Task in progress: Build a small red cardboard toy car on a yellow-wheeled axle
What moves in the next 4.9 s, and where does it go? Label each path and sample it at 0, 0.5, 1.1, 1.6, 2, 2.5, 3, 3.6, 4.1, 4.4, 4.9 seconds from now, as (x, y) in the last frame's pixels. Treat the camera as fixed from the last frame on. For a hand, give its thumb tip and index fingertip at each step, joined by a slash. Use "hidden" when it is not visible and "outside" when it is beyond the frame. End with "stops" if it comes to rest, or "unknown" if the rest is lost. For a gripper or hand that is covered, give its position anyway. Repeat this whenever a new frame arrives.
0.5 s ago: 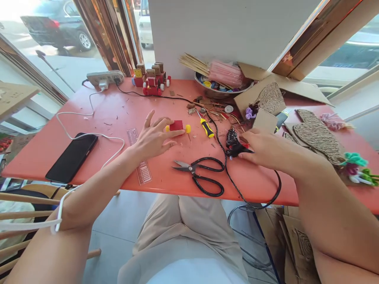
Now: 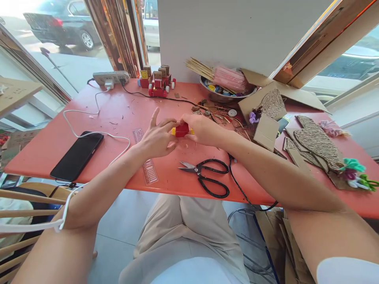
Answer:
red cardboard toy car with yellow wheels: (182, 129) (181, 130) (182, 118) (180, 119) (180, 120) (180, 122) (179, 122) (175, 117) (175, 115) (175, 118) (173, 116)
left hand: (174, 142)/(180, 145) (175, 139)/(174, 145) (181, 128)/(177, 115) (180, 125)/(176, 114) (178, 122)/(175, 113) (176, 121)/(175, 115) (175, 122)/(172, 111) (173, 118)/(170, 110) (173, 117)/(169, 109) (173, 118)/(169, 110) (166, 114)/(164, 108)
right hand: (182, 135)/(175, 128) (181, 134)/(171, 130) (178, 130)/(184, 120) (171, 130)/(179, 123) (173, 128)/(169, 122) (173, 129)/(168, 122) (174, 129)/(166, 122) (177, 118)/(176, 117) (214, 92)/(200, 108) (180, 119)/(176, 112) (228, 72)/(214, 100)

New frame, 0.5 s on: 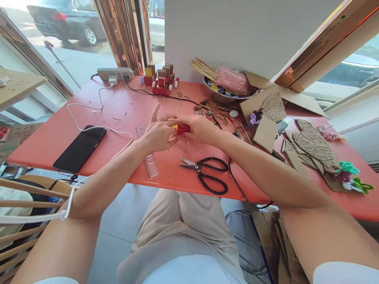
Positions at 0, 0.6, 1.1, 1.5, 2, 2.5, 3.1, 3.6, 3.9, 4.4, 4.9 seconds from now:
red cardboard toy car with yellow wheels: (183, 129) (185, 116) (183, 117) (184, 118) (183, 119) (182, 119) (179, 115) (179, 113) (179, 116) (177, 113) (176, 114)
left hand: (176, 137)/(176, 143) (184, 126)/(180, 113) (183, 122)/(179, 112) (182, 120)/(178, 111) (180, 119)/(178, 113) (178, 119)/(176, 109) (177, 115)/(174, 108) (177, 114)/(173, 107) (177, 115)/(173, 108) (170, 111)/(168, 106) (171, 112)/(168, 106)
right hand: (183, 133)/(173, 128) (181, 127)/(187, 118) (175, 127)/(182, 121) (176, 126)/(173, 119) (177, 126)/(171, 119) (177, 126)/(170, 119) (181, 116)/(179, 115) (219, 90)/(204, 106) (183, 116)/(180, 110) (233, 72)/(217, 99) (188, 108)/(189, 106)

